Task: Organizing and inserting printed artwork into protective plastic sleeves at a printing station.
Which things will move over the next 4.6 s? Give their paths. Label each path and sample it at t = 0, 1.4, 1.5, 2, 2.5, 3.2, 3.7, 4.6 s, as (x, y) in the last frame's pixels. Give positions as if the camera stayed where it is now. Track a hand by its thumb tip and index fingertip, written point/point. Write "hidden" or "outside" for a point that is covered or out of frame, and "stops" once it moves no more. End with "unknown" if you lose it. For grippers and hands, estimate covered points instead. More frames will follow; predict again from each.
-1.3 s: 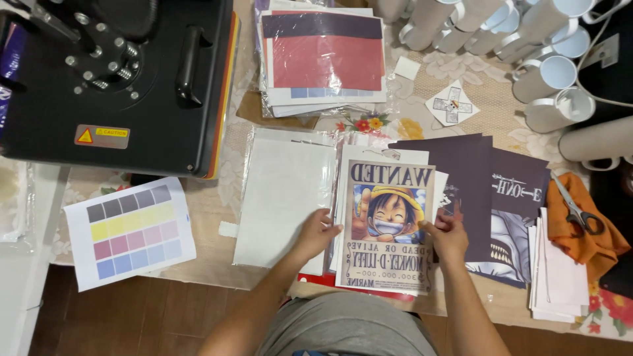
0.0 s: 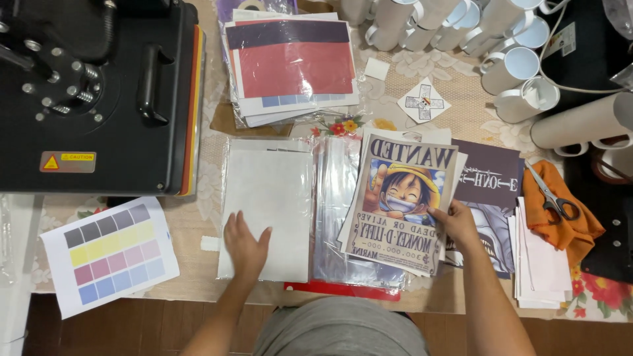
Luffy wanted poster print: (403, 205) (525, 184) (520, 184) (493, 195) (482, 217) (477, 234) (472, 239) (477, 235)
left hand: (270, 231)/(245, 212) (220, 230)/(225, 233) (222, 227)/(224, 230) (228, 205)/(234, 198) (255, 154)/(252, 141) (239, 162)/(235, 144) (235, 149)/(234, 147) (232, 192)/(225, 198)
right hand: (427, 213)/(433, 206) (547, 214)/(550, 199) (544, 214)/(546, 200) (524, 216)/(527, 206) (519, 245)/(522, 235) (502, 248)/(507, 246) (499, 256)/(504, 254) (512, 245)/(515, 243)

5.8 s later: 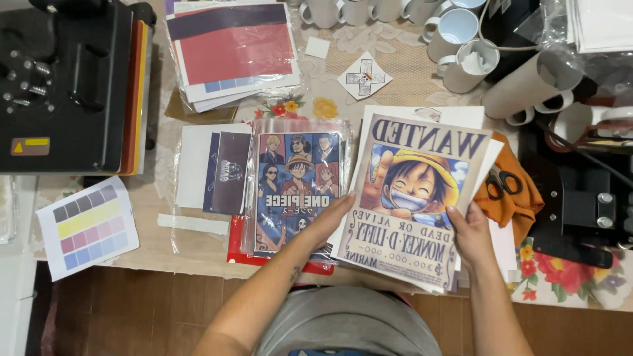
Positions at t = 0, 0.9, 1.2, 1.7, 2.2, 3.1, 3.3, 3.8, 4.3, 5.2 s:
Luffy wanted poster print: (410, 200) (398, 194) (412, 199) (430, 194) (419, 171) (415, 180) (502, 185) (528, 231) (472, 191) (384, 159)
blank white sheet: hidden (333, 143) (333, 143) (333, 143) (328, 157) (324, 146) (329, 151) (284, 106) (228, 97) (208, 48)
left hand: (362, 193)/(363, 195) (351, 205)/(349, 179) (324, 178)/(325, 161) (299, 133)/(298, 119) (351, 136)/(353, 124) (325, 147)/(331, 158) (307, 144)/(313, 149) (304, 183)/(312, 170) (214, 128)/(221, 128) (274, 149)/(273, 128)
right hand: (446, 206)/(454, 191) (430, 185)/(450, 180) (446, 186)/(458, 183) (474, 187)/(486, 184) (461, 166)/(472, 158) (457, 177)/(458, 176) (485, 184)/(489, 186) (511, 196)/(512, 198) (424, 166)/(425, 168) (402, 159)/(399, 155)

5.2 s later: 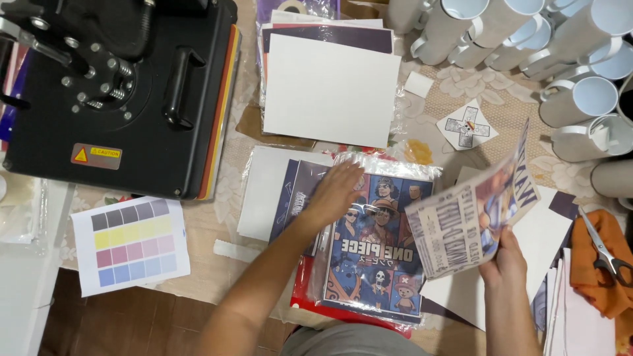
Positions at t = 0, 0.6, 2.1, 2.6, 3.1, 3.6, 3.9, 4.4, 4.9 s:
Luffy wanted poster print: (477, 218) (496, 175) (494, 68) (456, 90) (446, 88) (447, 92) (439, 113) (426, 147) (426, 167)
plastic sleeve with white-backed One Piece print: (378, 242) (386, 245) (408, 225) (410, 224) (410, 214) (411, 217) (409, 216) (419, 211) (431, 206)
left hand: (363, 191)/(363, 167) (387, 182)/(380, 184) (365, 197)/(370, 191) (345, 169)/(347, 167) (352, 170)/(351, 167) (350, 166)/(347, 164) (350, 165)/(345, 163) (384, 171)/(380, 169) (383, 170)/(381, 168)
right hand: (501, 223)/(496, 217) (509, 215)/(512, 215) (457, 119)/(463, 111) (449, 118)/(452, 111) (453, 115)/(455, 109) (435, 123)/(437, 117) (427, 153)/(426, 147) (425, 141)/(428, 137) (413, 143)/(411, 130)

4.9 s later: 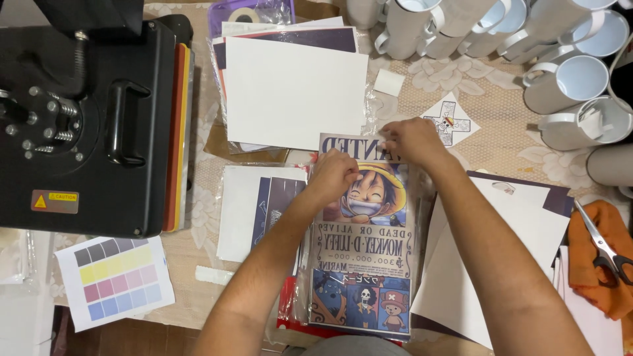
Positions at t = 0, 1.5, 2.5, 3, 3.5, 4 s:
Luffy wanted poster print: (363, 204) (362, 258) stops
plastic sleeve with white-backed One Piece print: (362, 255) outside stops
blank white sheet: (483, 259) (480, 263) (406, 315) (369, 311) (289, 97) (286, 91)
caricature print of man in suit: hidden hidden (498, 297) (498, 297) (498, 297) (479, 265)
left hand: (358, 177)/(355, 176) (437, 271)/(425, 252) (404, 211)/(412, 192) (340, 241)/(345, 231) (293, 141)/(291, 150) (435, 213)/(431, 188)
right hand: (387, 146)/(384, 132) (499, 283)/(538, 279) outside (466, 295)/(468, 287) (504, 282)/(530, 256) (480, 290)/(527, 272)

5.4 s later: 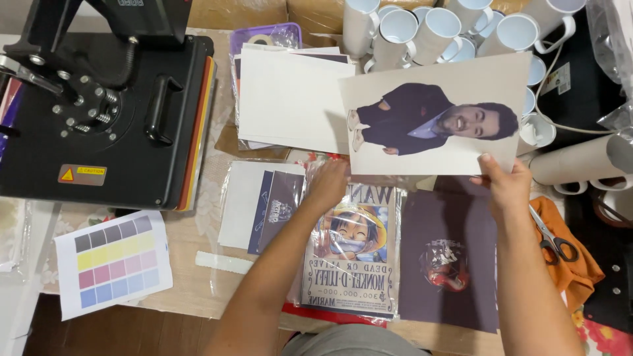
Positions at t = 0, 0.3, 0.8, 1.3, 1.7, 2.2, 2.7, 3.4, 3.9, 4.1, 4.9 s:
plastic sleeve with white-backed One Piece print: (351, 245) (354, 234) (357, 205) (357, 210) (353, 210) (351, 211) (355, 223) (353, 229) (352, 234) (352, 236) (353, 240)
caricature print of man in suit: (433, 117) (437, 103) (393, 108) (376, 117) (369, 114) (351, 115) (361, 126) (360, 139) stops
left hand: (349, 182)/(348, 173) (348, 178)/(352, 180) (355, 198)/(356, 200) (315, 180)/(312, 180) (317, 172)/(315, 173) (318, 174)/(319, 170) (316, 170)/(316, 169) (318, 171)/(318, 169) (323, 188)/(321, 186) (321, 192)/(324, 189) (317, 171)/(313, 172)
right hand: (483, 156)/(487, 153) (486, 135)/(491, 132) (450, 109)/(454, 114) (425, 94)/(423, 96) (412, 83)/(409, 83) (384, 138)/(388, 127) (395, 160)/(395, 157) (394, 171)/(396, 170) (397, 172)/(399, 170) (397, 172)/(397, 169) (392, 178)/(393, 175)

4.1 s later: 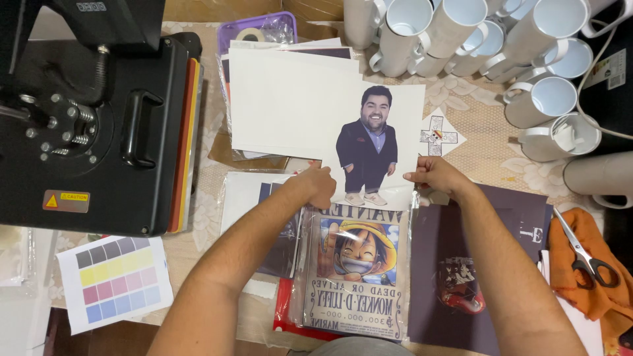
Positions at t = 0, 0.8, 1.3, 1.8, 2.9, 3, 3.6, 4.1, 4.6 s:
caricature print of man in suit: (370, 146) (367, 148) (360, 153) (360, 172) (365, 196) (363, 198) (358, 218) (356, 259) (358, 268)
left hand: (324, 205)/(327, 200) (320, 180)/(316, 180) (323, 177)/(320, 177) (322, 178)/(320, 178) (353, 188)/(342, 182) (354, 186)/(348, 184) (348, 182)/(345, 182) (347, 183)/(343, 181) (404, 215)/(406, 205)
right hand: (408, 180)/(408, 175) (401, 188)/(404, 184) (398, 169)/(402, 169) (397, 169)/(403, 165) (367, 136)/(368, 128) (367, 136)/(368, 130) (364, 154)/(366, 149) (355, 168)/(360, 181) (491, 245)/(507, 234)

